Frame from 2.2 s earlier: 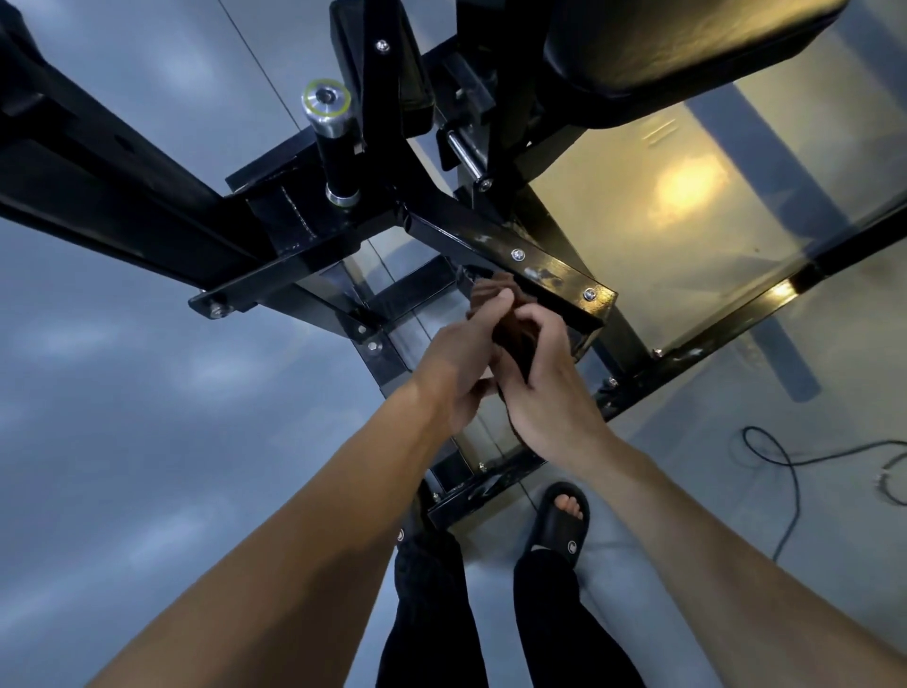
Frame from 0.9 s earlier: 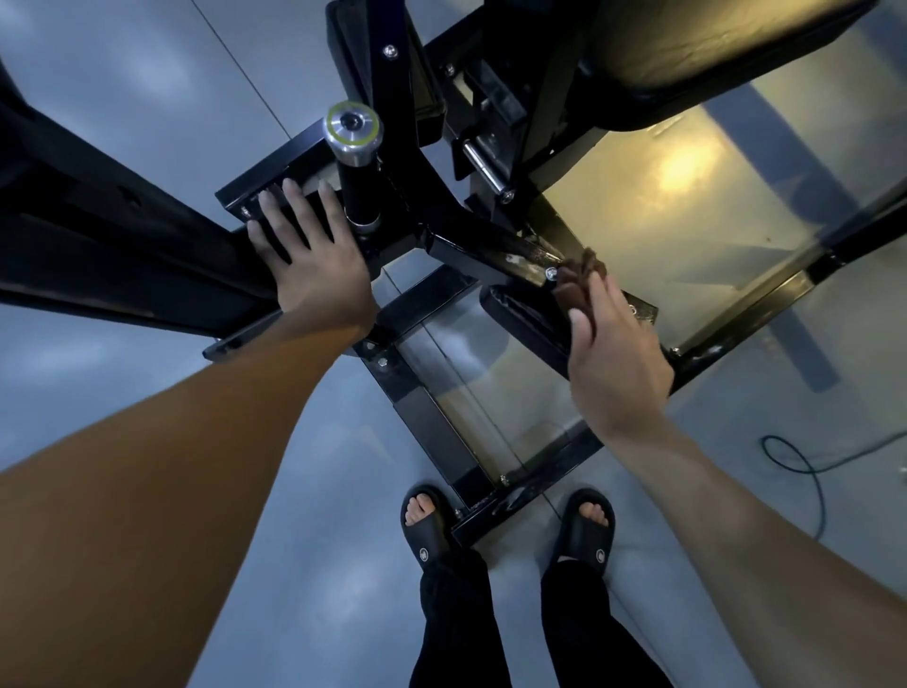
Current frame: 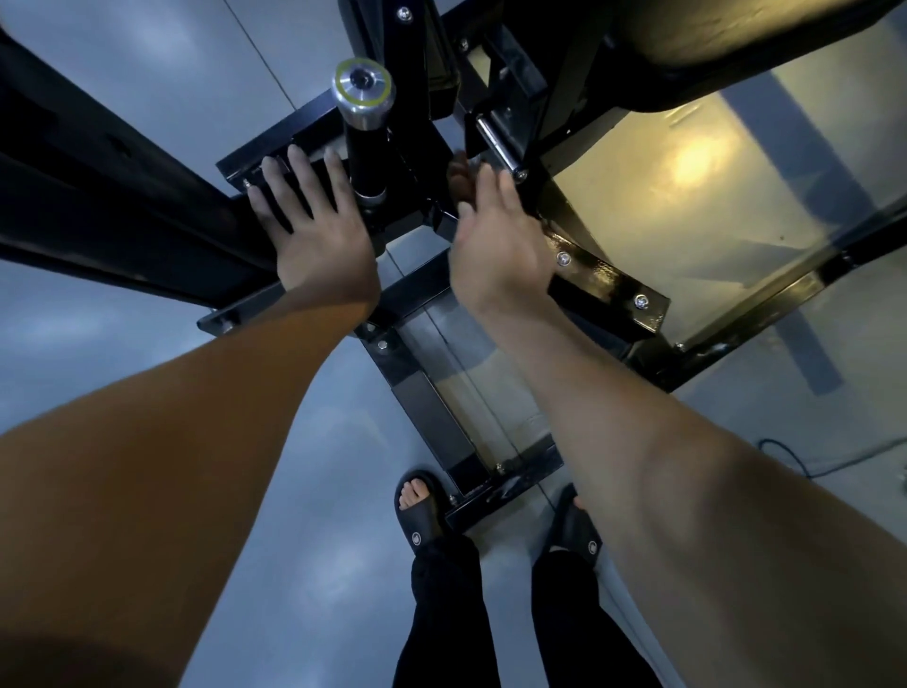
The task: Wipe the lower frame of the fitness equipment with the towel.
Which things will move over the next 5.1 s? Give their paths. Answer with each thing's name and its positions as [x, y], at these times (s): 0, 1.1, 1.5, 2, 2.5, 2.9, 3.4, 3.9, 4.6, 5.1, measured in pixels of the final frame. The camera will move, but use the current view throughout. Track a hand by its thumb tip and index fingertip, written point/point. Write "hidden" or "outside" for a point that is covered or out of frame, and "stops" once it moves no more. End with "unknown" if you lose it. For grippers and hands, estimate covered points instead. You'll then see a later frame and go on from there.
brown towel: [462, 180] [624, 269] [461, 183] [528, 215] [606, 265] [583, 261] [497, 152] [601, 225] [648, 259] [525, 177]
left hand: [350, 233]/[319, 154] [365, 248]/[319, 156] [369, 252]/[320, 153] [364, 247]/[320, 156] [359, 244]/[320, 156] [366, 246]/[320, 156] [355, 246]/[318, 162] [365, 253]/[320, 159] [369, 255]/[318, 154] [377, 259]/[320, 157]
right hand: [469, 199]/[496, 154] [626, 292]/[658, 254] [459, 213]/[489, 163] [524, 235]/[560, 200] [599, 284]/[623, 248] [620, 240]/[576, 242] [495, 161]/[505, 171] [610, 224]/[625, 237] [653, 263]/[672, 258] [527, 198]/[546, 179]

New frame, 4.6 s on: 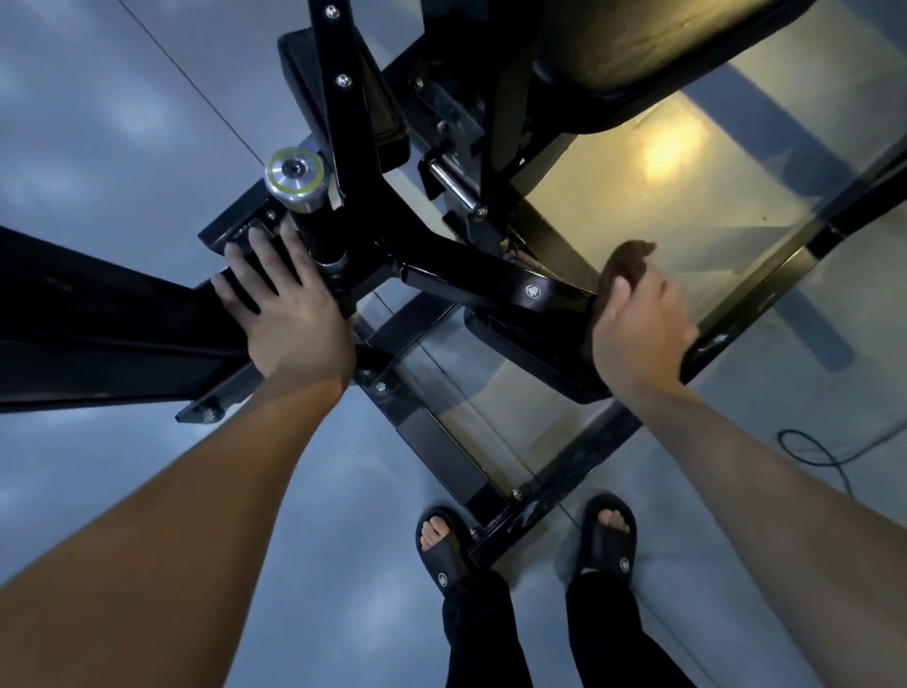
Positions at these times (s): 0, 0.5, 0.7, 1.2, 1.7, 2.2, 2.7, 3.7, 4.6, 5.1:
brown towel: [619, 277] [482, 217] [603, 272] [457, 210] [626, 277] [651, 376] [606, 425] [551, 494] [572, 423] [559, 422]
left hand: [343, 314]/[276, 230] [352, 317]/[278, 233] [340, 317]/[277, 232] [344, 314]/[279, 232] [354, 313]/[280, 232] [524, 459]/[513, 424] [620, 432]/[597, 414] [524, 485]/[524, 472] [575, 412]/[587, 395] [525, 404]/[550, 401]
right hand: [624, 282]/[643, 272] [487, 238]/[504, 215] [615, 279]/[629, 255] [459, 229]/[479, 203] [637, 292]/[652, 262] [685, 384]/[657, 358] [642, 423]/[633, 416] [580, 461]/[568, 456] [582, 399]/[565, 399] [607, 403]/[589, 403]

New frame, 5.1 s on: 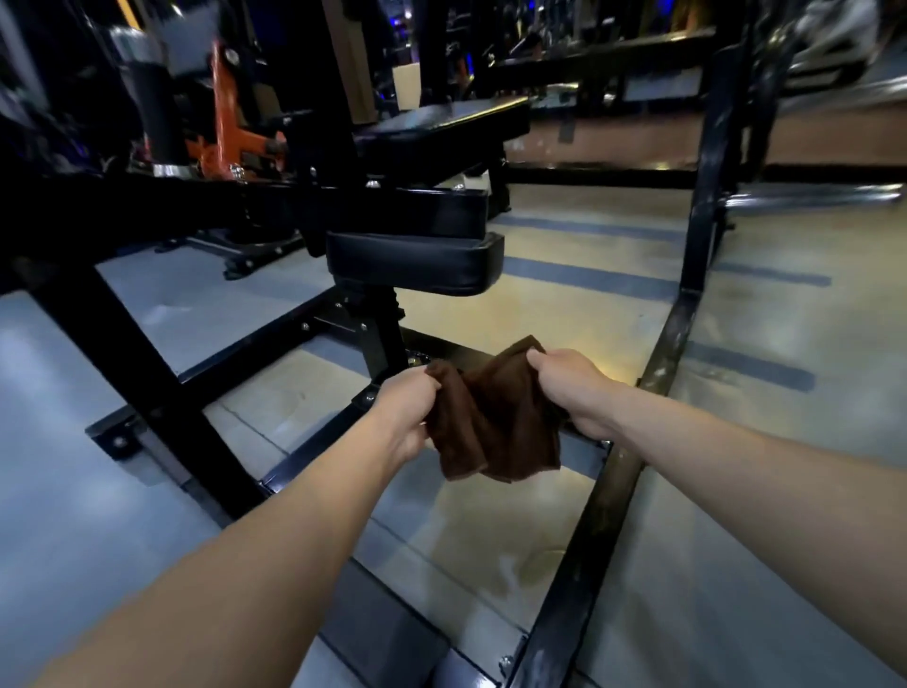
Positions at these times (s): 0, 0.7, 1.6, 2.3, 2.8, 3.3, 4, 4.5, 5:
brown towel: [490, 414] [530, 388] [526, 382] [503, 411] [469, 430] [477, 457] [485, 458] [476, 442] [474, 442]
left hand: [436, 393]/[462, 371] [466, 427]/[447, 376] [484, 356]/[476, 359] [456, 344]/[481, 349] [373, 359]/[393, 368] [396, 376]/[414, 369] [389, 399]/[389, 391] [391, 401]/[392, 401] [424, 413]/[427, 432]
right hand: [529, 353]/[516, 377] [571, 307]/[542, 320] [543, 311]/[522, 325] [546, 330]/[541, 356] [520, 385]/[539, 416] [531, 400]/[519, 400] [554, 401]/[553, 398] [594, 384]/[568, 376] [558, 402]/[543, 393]

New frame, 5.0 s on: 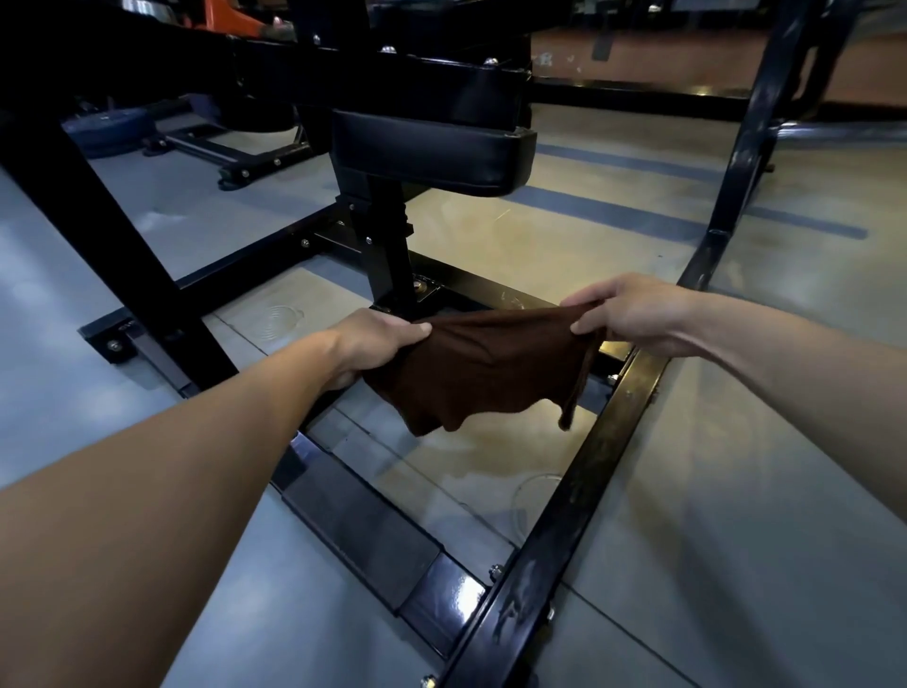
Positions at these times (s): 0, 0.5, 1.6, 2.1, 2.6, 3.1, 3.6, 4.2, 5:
brown towel: [482, 363] [475, 330] [485, 371] [505, 404] [463, 353] [506, 357] [497, 363] [514, 341] [501, 312]
left hand: [431, 330]/[432, 350] [413, 287]/[400, 328] [460, 320]/[469, 335] [465, 340]/[483, 338] [448, 334]/[468, 330] [473, 358]/[466, 363] [491, 289]/[498, 308] [478, 288]/[487, 284] [514, 311]/[515, 298]
right hand: [575, 328]/[558, 318] [568, 270]/[569, 289] [503, 311]/[490, 321] [470, 337]/[470, 333] [514, 314]/[501, 314] [517, 302]/[517, 299] [489, 324]/[473, 320] [500, 307]/[495, 336] [492, 320]/[490, 311]

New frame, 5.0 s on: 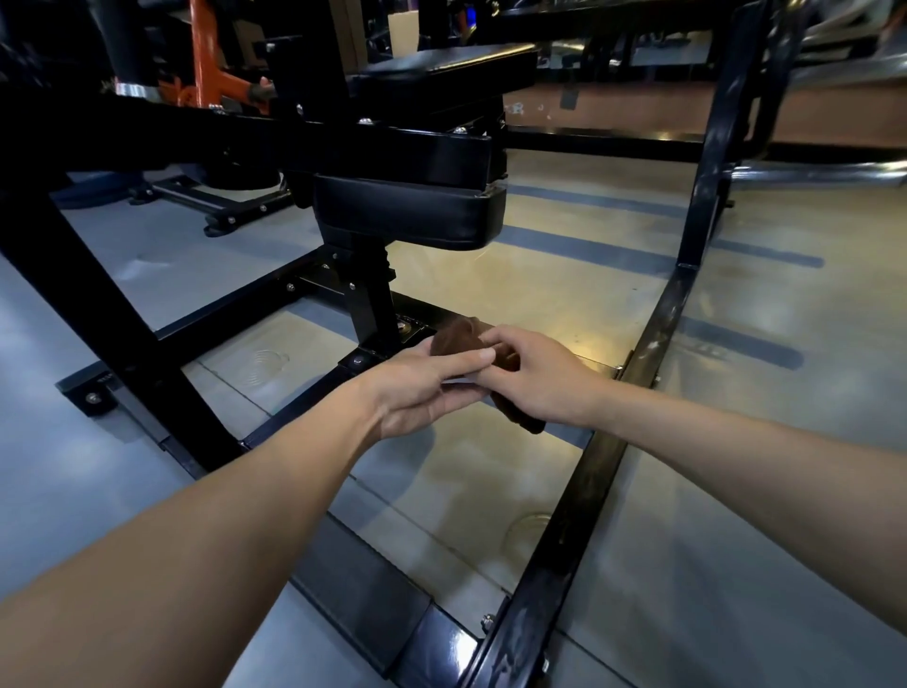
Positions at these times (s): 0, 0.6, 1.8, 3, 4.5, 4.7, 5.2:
brown towel: [479, 357] [495, 395] [544, 584] [520, 626] outside [540, 585] outside
left hand: [491, 357]/[493, 343] [497, 357]/[493, 359] outside/[448, 620] outside/[444, 618] stops
right hand: [470, 366]/[468, 357] [485, 380]/[486, 359] [549, 628]/[527, 573] [530, 682]/[503, 618] outside [564, 614]/[527, 573] outside

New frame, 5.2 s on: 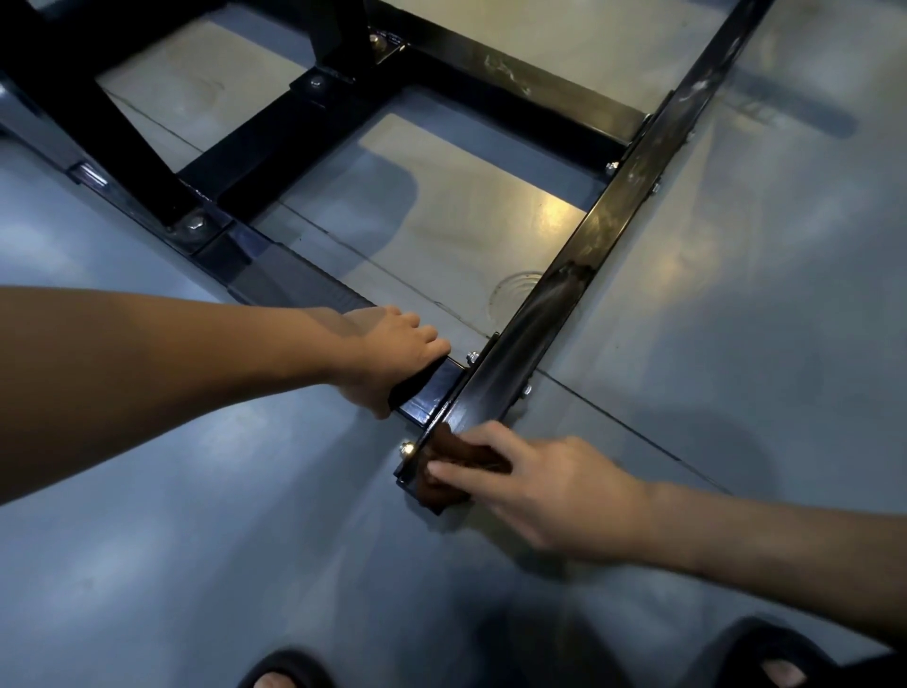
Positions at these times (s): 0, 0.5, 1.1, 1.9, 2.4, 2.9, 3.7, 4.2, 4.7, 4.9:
brown towel: [453, 465] [487, 400] [467, 422] [468, 410] [515, 311] [570, 264] [500, 375] [505, 353] [569, 284] [635, 307]
left hand: [386, 409]/[430, 352] [383, 413]/[426, 352] [382, 417]/[428, 352] [385, 407]/[431, 352] [390, 402]/[426, 358] [391, 403]/[430, 356] [389, 409]/[431, 357] [389, 406]/[429, 355] [379, 411]/[433, 352] [405, 394]/[440, 350]
right hand: [494, 506]/[441, 464] [491, 440]/[464, 396] [488, 460]/[455, 420] [490, 446]/[450, 413] [525, 342]/[499, 307] [585, 281]/[564, 243] [534, 403]/[488, 372] [523, 383]/[494, 351] [590, 306]/[561, 273] [615, 255]/[618, 234]

